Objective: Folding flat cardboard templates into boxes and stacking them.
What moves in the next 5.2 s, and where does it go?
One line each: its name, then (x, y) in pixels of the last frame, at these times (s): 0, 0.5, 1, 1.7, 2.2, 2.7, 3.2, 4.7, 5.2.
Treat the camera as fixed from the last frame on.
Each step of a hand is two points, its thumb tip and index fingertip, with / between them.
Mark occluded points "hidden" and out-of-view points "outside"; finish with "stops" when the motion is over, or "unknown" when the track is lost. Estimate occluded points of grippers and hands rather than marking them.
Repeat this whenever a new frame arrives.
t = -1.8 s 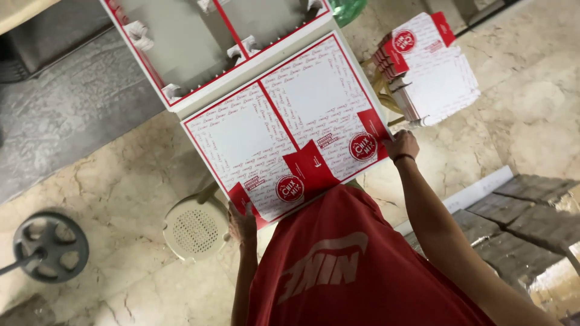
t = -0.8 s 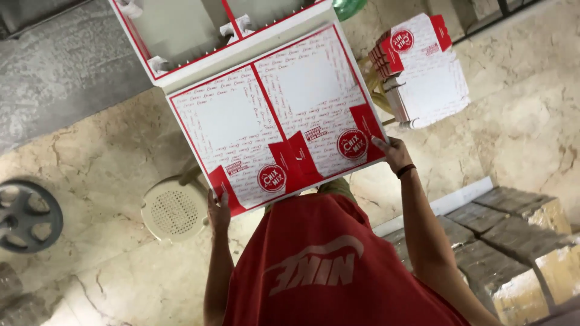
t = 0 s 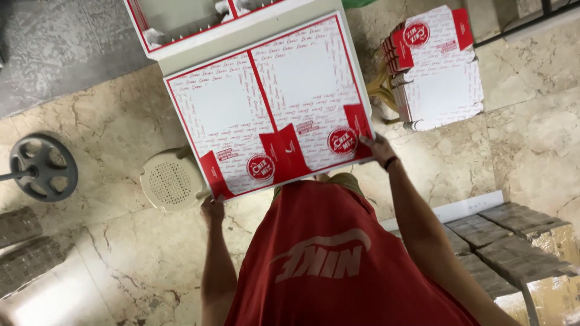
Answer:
red and white printed cardboard template sheets: (269, 113) (265, 130) (269, 127) (267, 121) (267, 118) (266, 124) (265, 117) (268, 134) (267, 130)
left hand: (222, 196)/(215, 194) (209, 197)/(200, 196) (293, 143)/(266, 126) (324, 120)/(326, 91) (314, 116)/(322, 80) (328, 111)/(319, 77) (279, 136)/(296, 104) (265, 167)/(257, 137) (230, 168)/(252, 139)
right hand: (355, 140)/(359, 133) (348, 155)/(350, 155) (347, 162)/(361, 168) (357, 119)/(356, 127) (361, 98)/(357, 120) (354, 135)/(355, 143) (299, 174)/(296, 191) (269, 198)/(269, 204) (243, 205)/(240, 209)

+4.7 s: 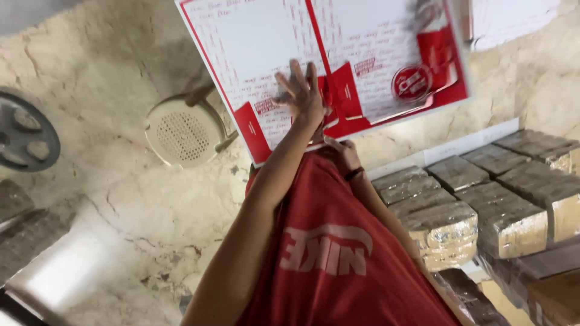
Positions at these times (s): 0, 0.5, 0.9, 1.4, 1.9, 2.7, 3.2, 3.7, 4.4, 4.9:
red and white printed cardboard template sheets: (322, 50) (323, 45) (323, 37) (325, 36) (331, 30) (325, 21) (324, 23) (325, 20) (324, 20) (328, 37)
left hand: (313, 96)/(309, 54) (276, 100)/(304, 58) (286, 102)/(305, 56) (265, 108)/(243, 88) (266, 131)/(252, 126) (252, 107)/(250, 117) (241, 97)/(246, 105) (238, 98)/(245, 100) (236, 94)/(248, 100) (244, 97)/(225, 92)
right hand: (326, 133)/(326, 139) (291, 144)/(286, 149) (302, 144)/(294, 140) (286, 146)/(294, 149) (303, 149)/(308, 149) (255, 107)/(271, 113) (239, 87)/(260, 88) (239, 81)/(255, 92) (241, 81)/(259, 93) (256, 86)/(265, 90)

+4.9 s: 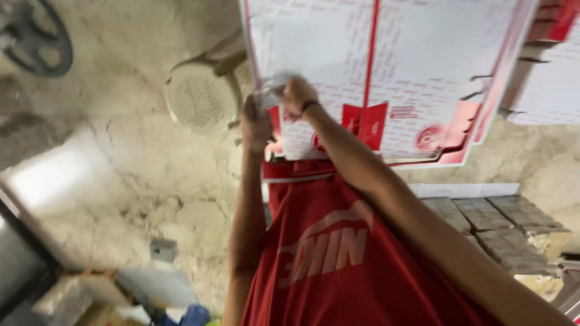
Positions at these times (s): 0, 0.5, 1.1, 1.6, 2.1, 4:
left hand: (268, 105)/(252, 91) (267, 137)/(273, 135) (359, 83)/(344, 35) (334, 83)/(343, 37) (331, 82)/(342, 36) (383, 76)/(383, 86)
right hand: (283, 92)/(291, 97) (375, 120)/(378, 134) (369, 102)/(356, 121) (375, 97)/(369, 117) (374, 102)/(364, 123) (381, 74)/(389, 80)

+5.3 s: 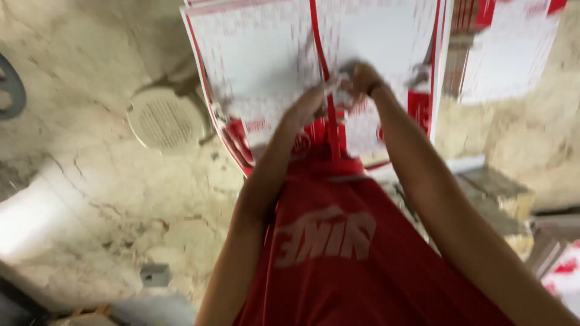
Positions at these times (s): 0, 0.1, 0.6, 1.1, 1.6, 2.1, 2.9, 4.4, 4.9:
red and white printed cardboard template sheets: (324, 72) (323, 90) (325, 84) (325, 76) (321, 98) (332, 132) (325, 123) (337, 114) (324, 121)
left hand: (350, 77)/(342, 85) (349, 88)/(331, 92) (306, 128)/(305, 115) (231, 98)/(203, 95) (258, 182)/(255, 187) (226, 163)/(235, 152) (280, 185)/(285, 176) (343, 192)/(342, 180) (255, 172)/(262, 167)
right hand: (343, 89)/(347, 81) (335, 100)/(348, 91) (363, 83)/(367, 105) (337, 152)/(322, 160) (316, 162)/(311, 163) (329, 201)/(329, 215) (408, 162)/(409, 150) (403, 170)/(399, 167) (380, 192)/(375, 193)

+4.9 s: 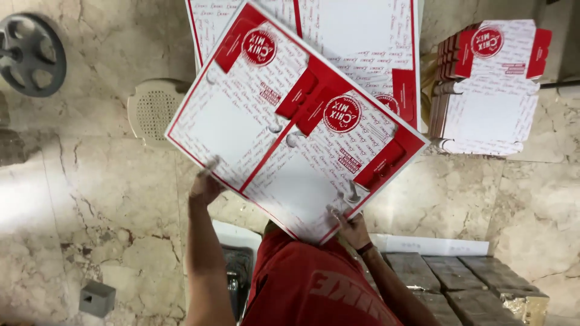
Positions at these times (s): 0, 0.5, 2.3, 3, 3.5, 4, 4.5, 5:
red and white printed cardboard template sheets: (292, 125) (305, 134) (289, 73) (295, 66) (300, 65) (296, 66) (298, 67) (301, 67)
left hand: (215, 160)/(225, 160) (254, 203)/(258, 200) (222, 165)/(232, 161) (384, 134)/(372, 84) (365, 128)/(378, 84) (375, 138)/(380, 87) (369, 135)/(380, 88) (360, 120)/(381, 92)
right hand: (336, 211)/(332, 211) (385, 187)/(386, 179) (382, 160)/(383, 152) (395, 144)/(391, 146) (395, 142)/(395, 145) (392, 144)/(390, 141) (392, 138)/(393, 145) (383, 145)/(392, 160)

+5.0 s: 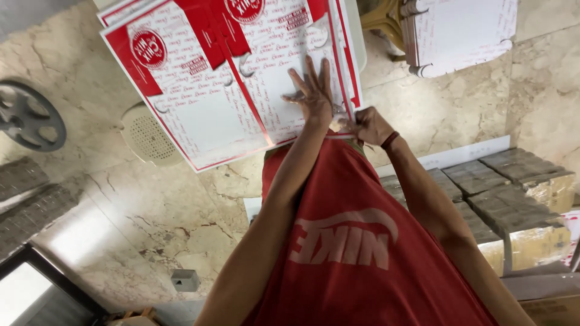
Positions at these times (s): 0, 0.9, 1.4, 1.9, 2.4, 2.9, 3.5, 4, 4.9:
red and white printed cardboard template sheets: (235, 71) (252, 62) (268, 53) (238, 65) (229, 69) (225, 56) (222, 67) (222, 56) (223, 62)
left hand: (315, 93)/(324, 58) (267, 93)/(276, 75) (311, 104)/(298, 61) (281, 106)/(295, 94) (266, 108)/(295, 87) (262, 105)/(294, 83) (270, 99)/(298, 83) (301, 88)/(295, 67) (171, 76)/(180, 80)
right hand: (341, 117)/(353, 128) (298, 127)/(300, 131) unknown

